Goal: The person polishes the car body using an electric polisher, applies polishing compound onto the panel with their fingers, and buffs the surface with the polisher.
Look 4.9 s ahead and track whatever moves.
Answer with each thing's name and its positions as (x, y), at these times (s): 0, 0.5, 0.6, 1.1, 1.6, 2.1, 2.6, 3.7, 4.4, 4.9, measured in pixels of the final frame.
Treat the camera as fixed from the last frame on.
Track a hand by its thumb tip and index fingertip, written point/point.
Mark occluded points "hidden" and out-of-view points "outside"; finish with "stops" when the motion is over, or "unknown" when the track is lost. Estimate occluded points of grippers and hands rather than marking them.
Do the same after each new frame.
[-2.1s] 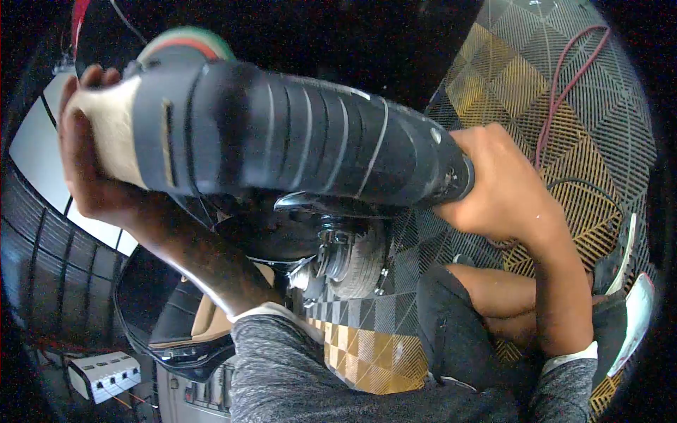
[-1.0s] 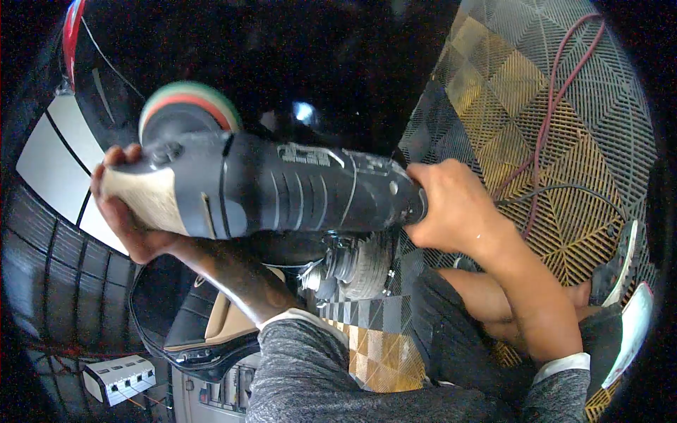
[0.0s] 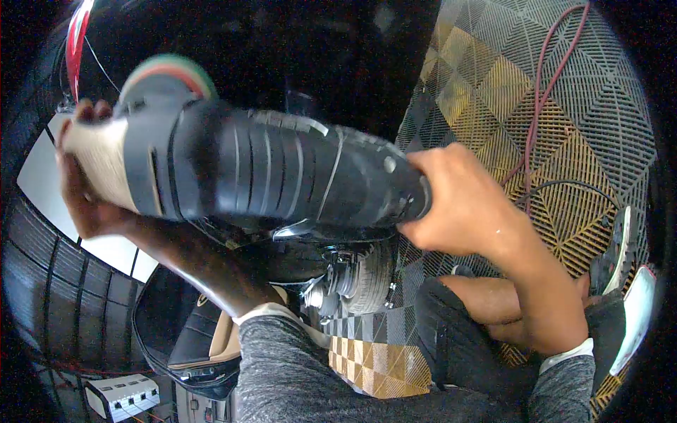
electric polisher with green pad: (241, 167) (247, 144) (252, 166) (272, 240) (277, 257) (290, 178) (282, 253) (345, 23) (271, 257) (300, 225)
left hand: (62, 163)/(74, 117) (56, 131)/(73, 79) (70, 170)/(80, 113) (193, 270)/(162, 260) (189, 282)/(180, 256) (132, 188)/(130, 161) (200, 274)/(194, 254) (76, 54)/(95, 19) (202, 276)/(192, 258) (188, 246)/(178, 229)
right hand: (405, 211)/(413, 191) (405, 201)/(415, 182) (401, 208)/(412, 191) (395, 252)/(400, 231) (394, 264)/(394, 239) (419, 223)/(424, 209) (383, 258)/(388, 240) (483, 172)/(486, 130) (381, 264)/(391, 241) (420, 248)/(432, 229)

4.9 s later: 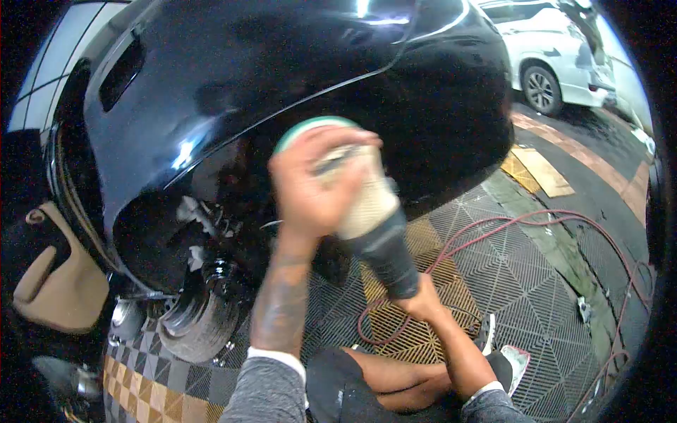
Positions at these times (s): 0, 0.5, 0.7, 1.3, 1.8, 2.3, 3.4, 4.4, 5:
electric polisher with green pad: (376, 231) (340, 240) (267, 242) (420, 223) (296, 244) (413, 222) (318, 244) (243, 257) (170, 246)
left hand: (364, 162)/(368, 140) (295, 182)/(299, 158) (192, 205)/(197, 172) (430, 156)/(433, 141) (228, 199)/(237, 167) (419, 149)/(423, 131) (251, 176)/(259, 155) (163, 196)/(170, 171) (102, 203)/(110, 174)
right hand: (390, 296)/(397, 288) (374, 293)/(380, 287) (349, 294)/(355, 281) (405, 286)/(411, 274) (356, 298)/(362, 284) (408, 286)/(413, 277) (367, 306)/(373, 300) (309, 312)/(319, 303) (248, 302)/(258, 287)

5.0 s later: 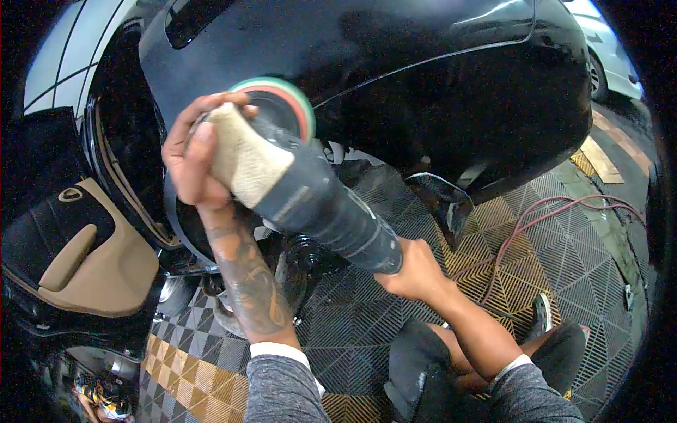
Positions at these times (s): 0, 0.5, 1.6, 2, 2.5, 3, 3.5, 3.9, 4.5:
electric polisher with green pad: (298, 199) (295, 199) (279, 199) (457, 199) (287, 189) (500, 174) (291, 188) (448, 152) (566, 167)
left hand: (200, 133)/(215, 96) (194, 143)/(209, 102) (191, 128)/(207, 95) (468, 98)/(463, 84) (189, 122)/(203, 85) (512, 69)/(507, 60) (182, 125)/(201, 91) (397, 21)/(405, 7) (606, 108)/(598, 98)
right hand: (377, 269)/(383, 252) (370, 270)/(376, 252) (373, 279)/(380, 260) (439, 289)/(445, 277) (381, 275)/(387, 253) (478, 273)/(485, 252) (395, 274)/(398, 253) (477, 269)/(477, 254) (519, 253)/(520, 238)

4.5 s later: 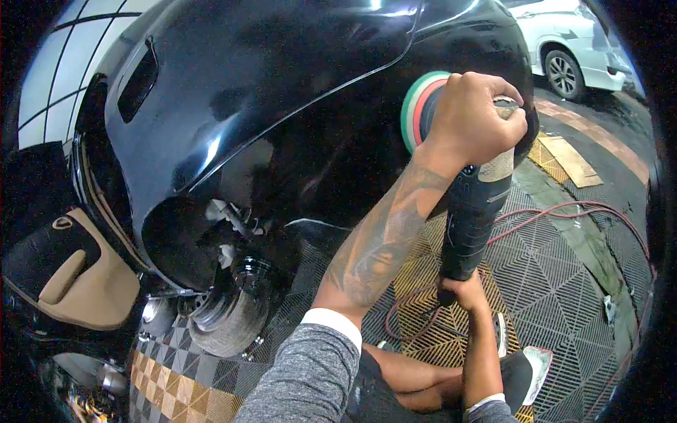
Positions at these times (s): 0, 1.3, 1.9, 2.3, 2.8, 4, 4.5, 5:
electric polisher with green pad: (478, 192) (385, 242) (445, 242) (401, 248) (479, 226) (491, 234) (444, 270) (579, 322)
left hand: (516, 112)/(509, 101) (341, 182)/(348, 159) (435, 194)/(437, 175) (357, 210)/(363, 185) (494, 162)/(495, 148) (503, 175)/(503, 161) (452, 218)/(457, 204) (565, 407)/(577, 384)
right hand: (440, 283)/(444, 267) (417, 301)/(425, 288) (447, 291)/(453, 279) (427, 293)/(434, 283) (459, 292)/(468, 274) (481, 305)/(482, 279) (435, 338)/(443, 321) (458, 352)/(467, 334)

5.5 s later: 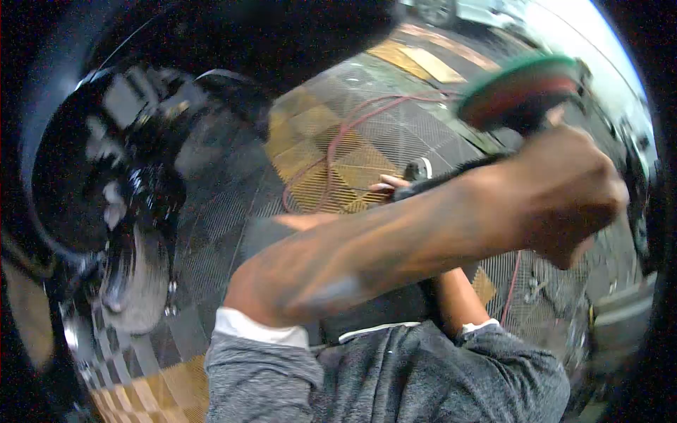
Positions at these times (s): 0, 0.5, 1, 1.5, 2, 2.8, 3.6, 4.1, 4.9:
electric polisher with green pad: (497, 159) (296, 192) (347, 220) (355, 242) (375, 231) (378, 243) (380, 240) stops
tub of white polishing compound: (448, 201) (448, 201) (448, 201) (448, 201) (448, 201) (449, 194) (470, 180) (460, 174) (460, 174)
left hand: (564, 234)/(577, 204) (357, 240)/(356, 180) (333, 232)/(332, 200) (334, 237)/(335, 211) (358, 239)/(372, 214) (364, 247)/(383, 224) stops
right hand: (395, 194)/(374, 179) (324, 250)/(316, 221) (456, 299)/(459, 301) (441, 376)/(438, 377) (456, 351)/(453, 351) (457, 226)/(457, 202) (479, 212)/(475, 192) (467, 223)/(462, 223) (473, 222)/(467, 215)

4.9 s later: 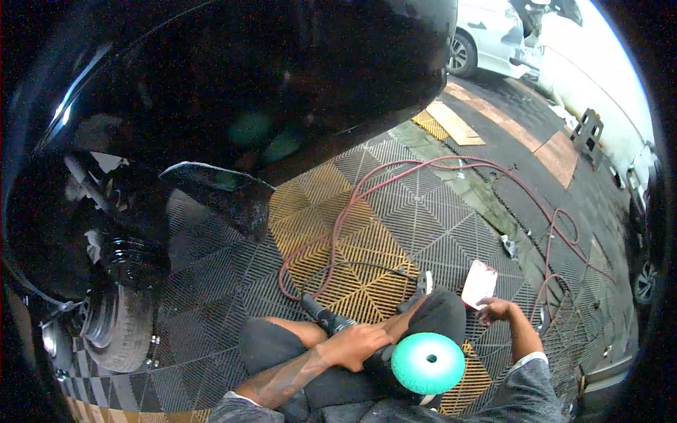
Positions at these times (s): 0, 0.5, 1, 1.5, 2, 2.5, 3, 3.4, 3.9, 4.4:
right hand: (480, 316)/(475, 305) (484, 305)/(480, 296) (433, 185)/(402, 135) (328, 171)/(351, 108) (299, 193)/(320, 121) (334, 171)/(362, 107) (303, 195)/(309, 124) (326, 172)/(353, 107) (280, 205)/(259, 131) (335, 182)/(356, 111)

